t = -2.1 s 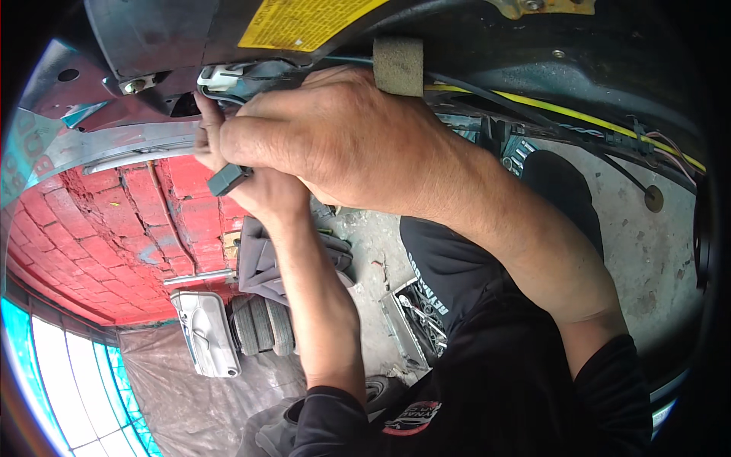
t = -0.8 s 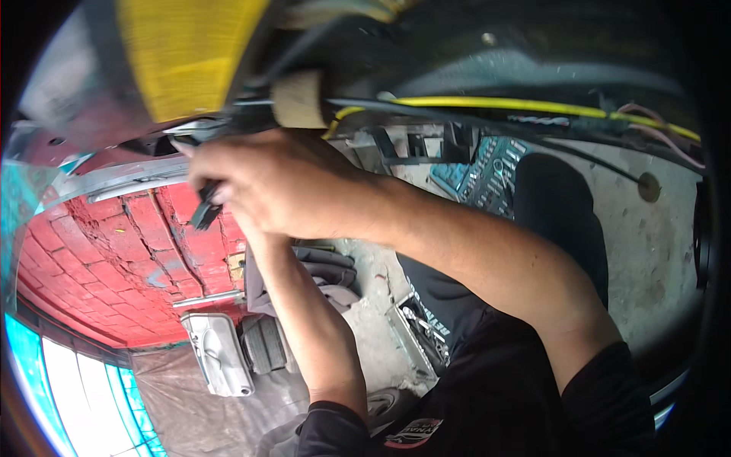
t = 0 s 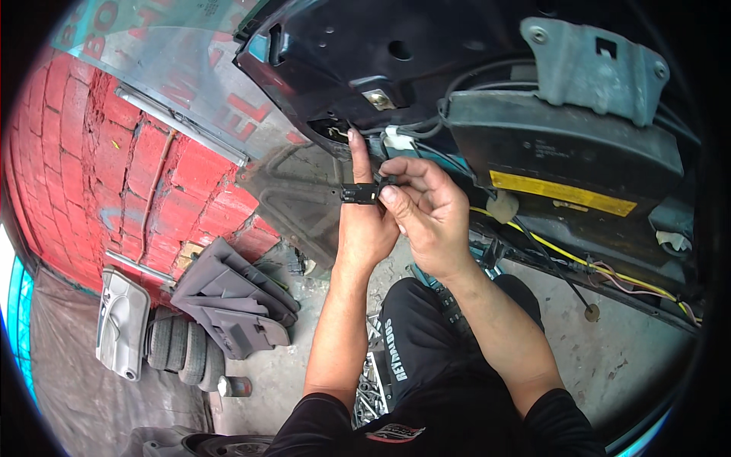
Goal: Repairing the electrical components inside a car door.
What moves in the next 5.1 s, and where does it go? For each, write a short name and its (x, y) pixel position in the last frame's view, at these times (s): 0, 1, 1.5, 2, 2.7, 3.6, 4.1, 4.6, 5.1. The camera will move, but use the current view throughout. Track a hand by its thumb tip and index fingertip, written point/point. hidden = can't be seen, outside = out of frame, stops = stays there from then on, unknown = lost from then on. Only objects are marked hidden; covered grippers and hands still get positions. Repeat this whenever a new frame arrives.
black plastic electrical connector: (361, 193) (366, 181) (368, 182) (366, 187) (342, 180) (328, 177) (323, 168) (322, 154) (328, 148)
left hand: (405, 189)/(343, 137) (348, 196)/(344, 173) (360, 200)/(343, 175) (366, 199)/(348, 175) (334, 191)/(346, 173) (328, 190)/(321, 166) (317, 179)/(313, 155) (315, 162)/(318, 146) (320, 156)/(315, 142)
right hand: (382, 192)/(383, 165) (380, 183)/(383, 160) (384, 190)/(385, 157) (376, 191)/(378, 156) (366, 192)/(355, 164) (338, 176)/(346, 175) (346, 183)/(338, 167) (339, 172)/(329, 154) (352, 179)/(336, 133)

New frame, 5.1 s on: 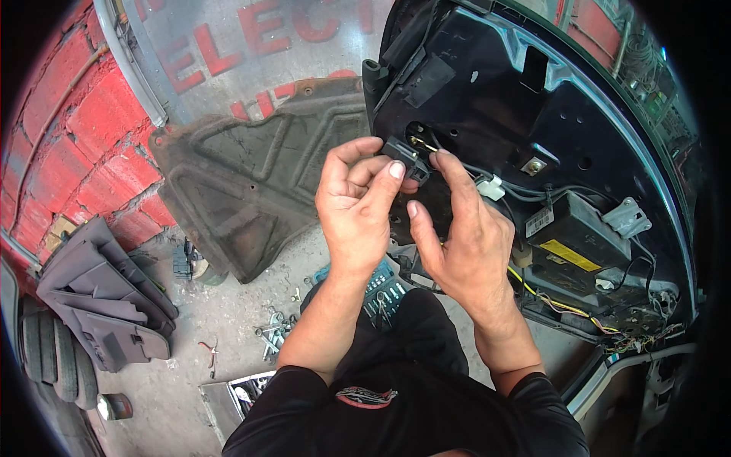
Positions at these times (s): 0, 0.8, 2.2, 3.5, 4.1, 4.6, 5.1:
black plastic electrical connector: (405, 159) (432, 146) (447, 148) (436, 140) (427, 137) (417, 135) (421, 133)
left hand: (393, 164)/(378, 141) (440, 167)/(430, 151) (451, 161)/(439, 146) (445, 150)/(425, 136) (430, 150)/(359, 88) (431, 146)/(382, 97) (430, 154)/(388, 82)
right hand: (422, 204)/(441, 152) (452, 211)/(457, 159) (460, 235)/(475, 160) (453, 216)/(491, 158) (416, 217)/(460, 133) (408, 197)/(435, 135) (419, 163)/(435, 134)

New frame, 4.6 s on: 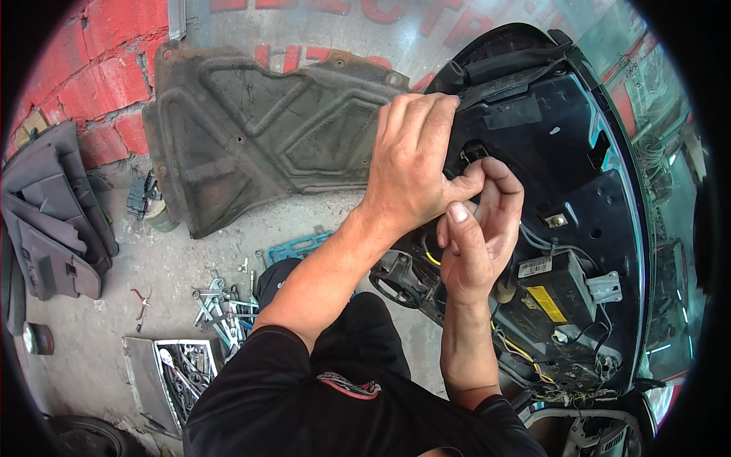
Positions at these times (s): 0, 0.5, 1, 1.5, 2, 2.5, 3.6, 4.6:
black plastic electrical connector: (476, 153) (476, 152) (478, 153) (479, 157) (483, 169) (479, 162) stops
left hand: (473, 166)/(455, 103) (470, 174)/(466, 92) (454, 143)/(455, 91) (443, 73)/(440, 76) (451, 80)/(441, 55) (460, 130)/(505, 79) (469, 139)/(486, 80) (467, 134)/(485, 89)
right hand: (450, 207)/(485, 159) (467, 179)/(483, 158) (478, 175)/(482, 158) (469, 181)/(483, 165) (479, 186)/(481, 177) (468, 181)/(470, 170) (483, 178)/(488, 177) (475, 172)/(487, 170)

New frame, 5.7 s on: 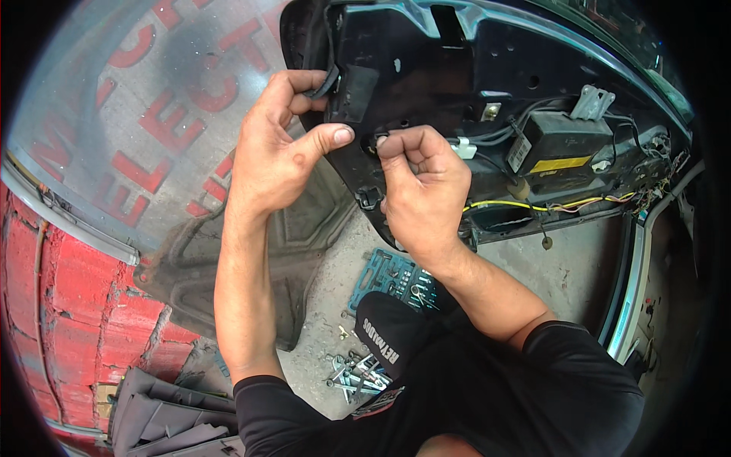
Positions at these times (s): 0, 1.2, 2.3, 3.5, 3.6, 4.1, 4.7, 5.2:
black plastic electrical connector: (380, 138) (390, 141) (383, 195) (413, 161) (389, 154) (389, 142) (384, 140) (384, 138)
right hand: (383, 148)/(380, 145) (414, 167)/(410, 144) (404, 206)/(421, 196) (415, 174)/(410, 162) (417, 165)/(410, 146) (416, 163)/(413, 137) (406, 159)/(406, 140) (404, 156)/(401, 139)

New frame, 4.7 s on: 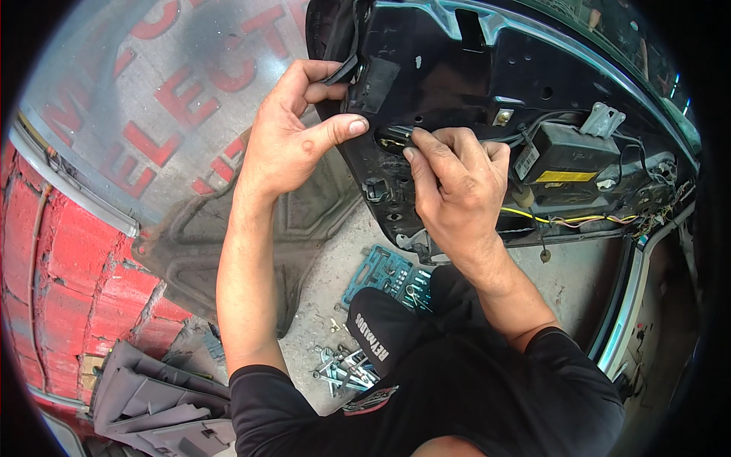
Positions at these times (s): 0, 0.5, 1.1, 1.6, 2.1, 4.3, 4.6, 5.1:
black plastic electrical connector: (397, 135) (398, 133) (400, 136) (412, 201) (401, 139) (421, 165) (397, 136) (396, 140)
right hand: (417, 156)/(419, 136) (415, 153)/(414, 135) (422, 158)/(422, 139) (424, 197)/(411, 175) (418, 167)/(430, 155) (437, 181)/(441, 160) (390, 203)/(389, 170) (389, 185)/(387, 159)

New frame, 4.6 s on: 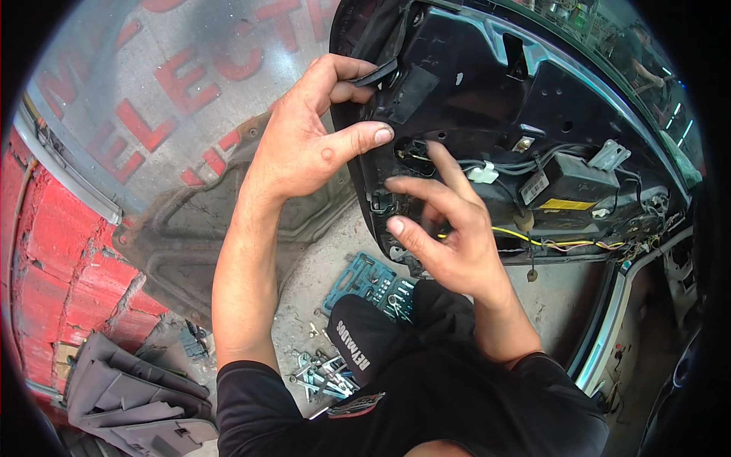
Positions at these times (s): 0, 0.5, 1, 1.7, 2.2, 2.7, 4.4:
left hand: (391, 136)/(366, 73) (387, 140)/(370, 79) (386, 137)/(379, 81) (396, 146)/(370, 64) (397, 147)/(373, 68) (351, 111)/(339, 58) (376, 375)/(374, 377)
right hand: (400, 219)/(403, 184) (402, 200)/(402, 172) (409, 189)/(404, 180) (429, 156)/(430, 140) (422, 150)/(421, 144) (422, 165)/(426, 143) unknown

